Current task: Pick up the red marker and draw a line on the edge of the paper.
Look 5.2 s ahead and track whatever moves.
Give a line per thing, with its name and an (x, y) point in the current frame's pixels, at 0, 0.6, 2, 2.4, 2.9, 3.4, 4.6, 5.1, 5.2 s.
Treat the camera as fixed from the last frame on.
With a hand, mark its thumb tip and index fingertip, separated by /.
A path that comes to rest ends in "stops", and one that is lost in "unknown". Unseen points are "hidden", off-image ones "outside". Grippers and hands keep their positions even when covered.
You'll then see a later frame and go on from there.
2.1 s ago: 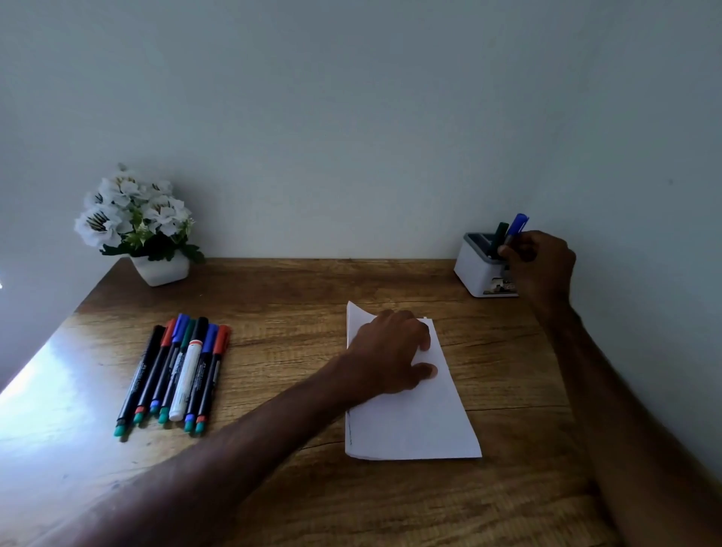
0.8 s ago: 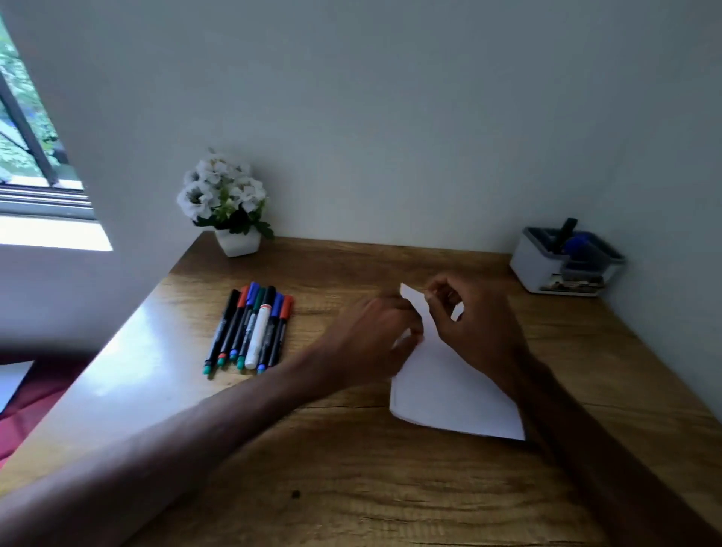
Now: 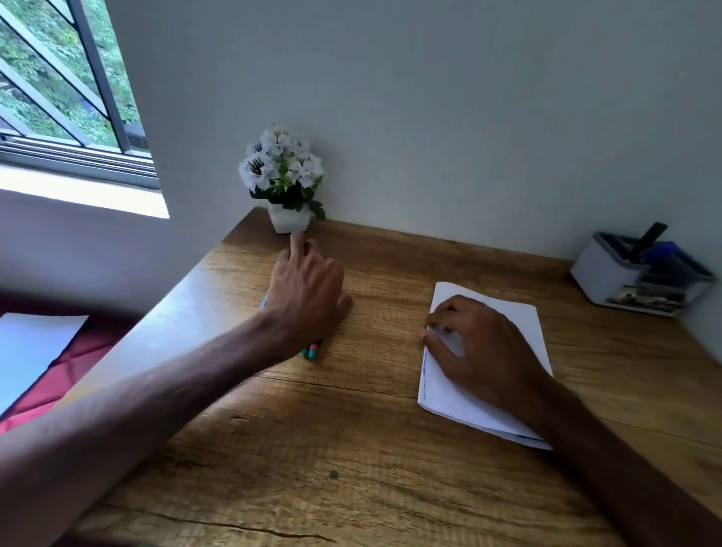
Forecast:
red-capped marker: (316, 341) (371, 330) (465, 340) (488, 323) (518, 323) (505, 354) (496, 357) stops
left hand: (354, 291)/(327, 283) (404, 308)/(398, 300) (437, 337)/(444, 314) (412, 318)/(414, 308) (424, 308)/(411, 332) (444, 412)/(433, 321) (441, 419)/(430, 331) stops
right hand: (424, 332)/(427, 325) (448, 344)/(428, 332) (433, 337)/(425, 327) (482, 299)/(464, 311) (480, 302)/(469, 315) (462, 354)/(447, 340) (444, 378)/(439, 378) stops

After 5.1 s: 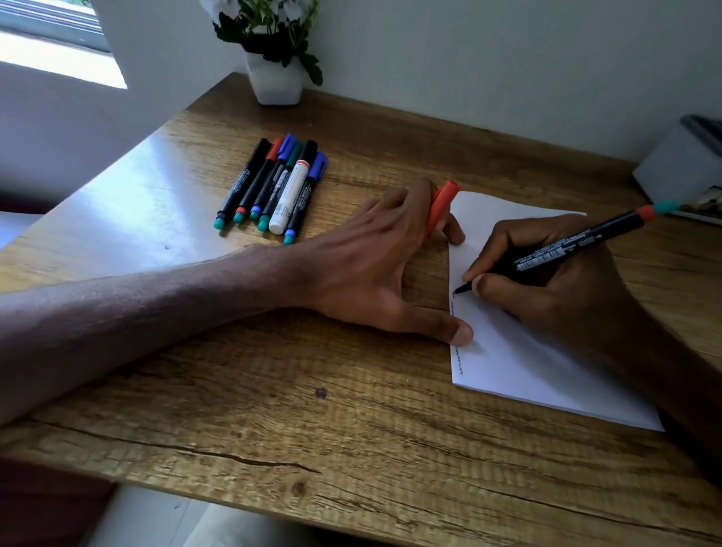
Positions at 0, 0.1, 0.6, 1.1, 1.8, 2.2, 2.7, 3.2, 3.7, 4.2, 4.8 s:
red-capped marker: (562, 249) (562, 248) (561, 245) (560, 240) (580, 223) (608, 203) (593, 182) (601, 187) (597, 190) (536, 184) (510, 214)
left hand: (464, 332)/(453, 225) (464, 333)/(454, 225) (464, 332)/(454, 224) (465, 335)/(456, 227) (468, 330)/(462, 225) (434, 170)/(438, 198) (444, 201)/(447, 192) (437, 202)/(450, 183) (438, 204)/(455, 183) (441, 196)/(451, 165) (444, 206)/(444, 193)
right hand: (470, 281)/(466, 282) (468, 279)/(466, 280) (468, 274)/(468, 275) (470, 265)/(469, 268) (488, 238)/(486, 246) (536, 199)/(506, 195) (556, 170)/(527, 166) (579, 183)/(558, 186) (566, 186)/(556, 188) (561, 186)/(539, 174) (517, 222)/(511, 204)

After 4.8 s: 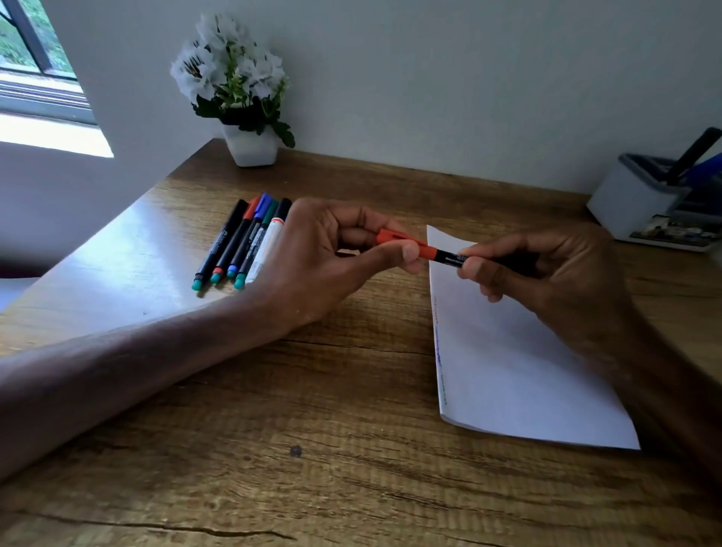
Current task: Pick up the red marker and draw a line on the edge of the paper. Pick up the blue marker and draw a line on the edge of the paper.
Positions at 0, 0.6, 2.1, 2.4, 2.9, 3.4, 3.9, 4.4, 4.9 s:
red-capped marker: (463, 262) (516, 211) (701, 143) (670, 166) stops
blue-capped marker: (281, 252) (281, 252) (281, 252) (281, 252) (281, 252) (297, 257) (312, 262) (328, 268) (353, 264)
left hand: (405, 256)/(405, 243) (479, 244)/(470, 203) (543, 304)/(547, 282) (544, 305)/(548, 282) (537, 300)/(547, 281) (384, 247)/(394, 242) (318, 240)/(317, 230) (344, 263)/(362, 233) (375, 243)/(376, 232)
right hand: (472, 267)/(466, 250) (514, 214)/(504, 188) (713, 134)/(716, 104) (685, 157)/(706, 109) (595, 151)/(597, 134) (445, 264)/(446, 251) (419, 278)/(424, 259) (419, 281)/(422, 262) (448, 264)/(435, 251)

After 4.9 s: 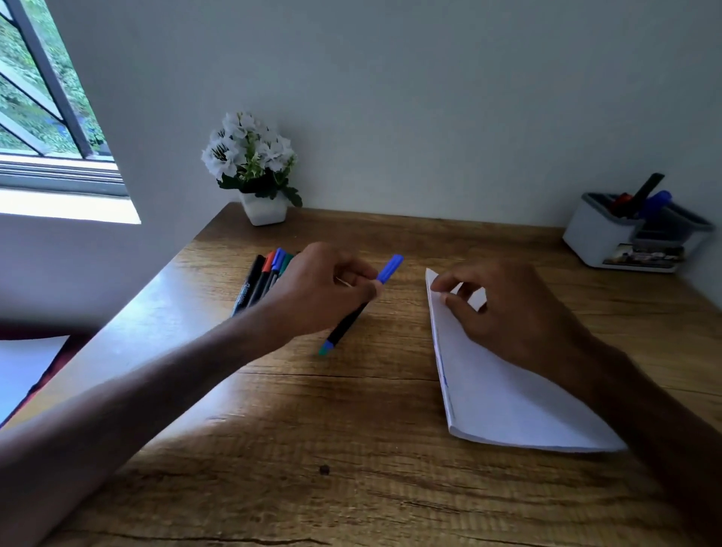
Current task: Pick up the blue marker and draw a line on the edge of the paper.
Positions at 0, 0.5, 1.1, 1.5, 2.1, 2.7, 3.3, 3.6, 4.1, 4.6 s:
blue-capped marker: (361, 305) (421, 278) (455, 293) (453, 295) (502, 264) (486, 292) (505, 280) (494, 299) (489, 298) (487, 301)
folded white paper: (508, 361) (508, 361) (508, 361) (508, 361) (508, 361) (508, 361) (502, 367) (506, 374) (507, 381) (507, 382)
left hand: (378, 285)/(378, 276) (405, 284)/(410, 272) (421, 303)/(423, 285) (416, 301)/(416, 290) (409, 283)/(402, 305) (443, 346)/(413, 303) (439, 373)/(414, 299) (441, 382)/(414, 304) (445, 389)/(412, 307) (448, 393)/(415, 306)
right hand: (442, 299)/(430, 289) (424, 283)/(414, 282) (426, 298)/(414, 281) (429, 299)/(415, 274) (489, 258)/(458, 238) (451, 279)/(438, 279) (463, 277)/(446, 273) (447, 320)/(433, 310) (443, 331)/(439, 333) (437, 337)/(436, 339)

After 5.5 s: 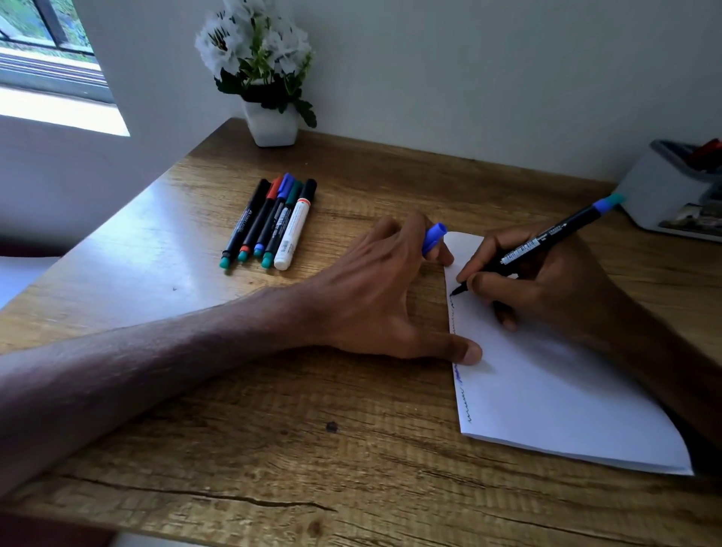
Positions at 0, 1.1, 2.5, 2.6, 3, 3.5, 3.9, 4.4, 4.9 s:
blue-capped marker: (537, 246) (535, 238) (567, 215) (567, 215) (524, 229) (507, 233) (492, 229) (498, 211) (507, 210)
left hand: (478, 354)/(449, 251) (480, 358)/(446, 256) (443, 242)/(455, 230) (445, 242)/(456, 224) (455, 243)/(455, 251) (464, 245)/(466, 269) (461, 240)/(475, 255) (450, 213)/(449, 198) (477, 224)/(464, 208)
right hand: (470, 278)/(468, 281) (467, 267)/(464, 269) (523, 213)/(498, 210) (523, 212)/(500, 212) (501, 227)/(490, 230) (486, 215)/(463, 221) (491, 230)/(477, 229) (506, 219)/(498, 197) (488, 211)/(486, 183)

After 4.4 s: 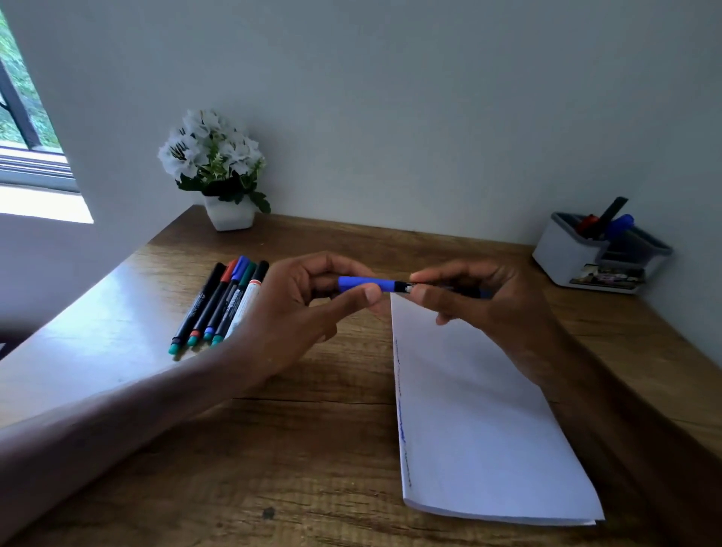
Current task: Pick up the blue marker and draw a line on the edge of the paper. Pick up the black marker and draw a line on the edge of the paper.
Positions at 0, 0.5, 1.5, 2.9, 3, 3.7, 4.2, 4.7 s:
blue-capped marker: (415, 289) (426, 286) (594, 205) (571, 217) stops
left hand: (372, 295)/(374, 280) (395, 303)/(387, 287) (437, 304)/(432, 301) (437, 308)/(433, 306) (438, 309)/(433, 306) (347, 302)/(337, 272) (339, 310)/(296, 277) (323, 333)/(331, 270)
right hand: (421, 296)/(415, 277) (409, 288)/(405, 265) (592, 204)/(604, 185) (548, 209)/(554, 184) (511, 223)/(513, 203) (385, 384)/(374, 316) (375, 359)/(369, 301) (380, 358)/(368, 301)

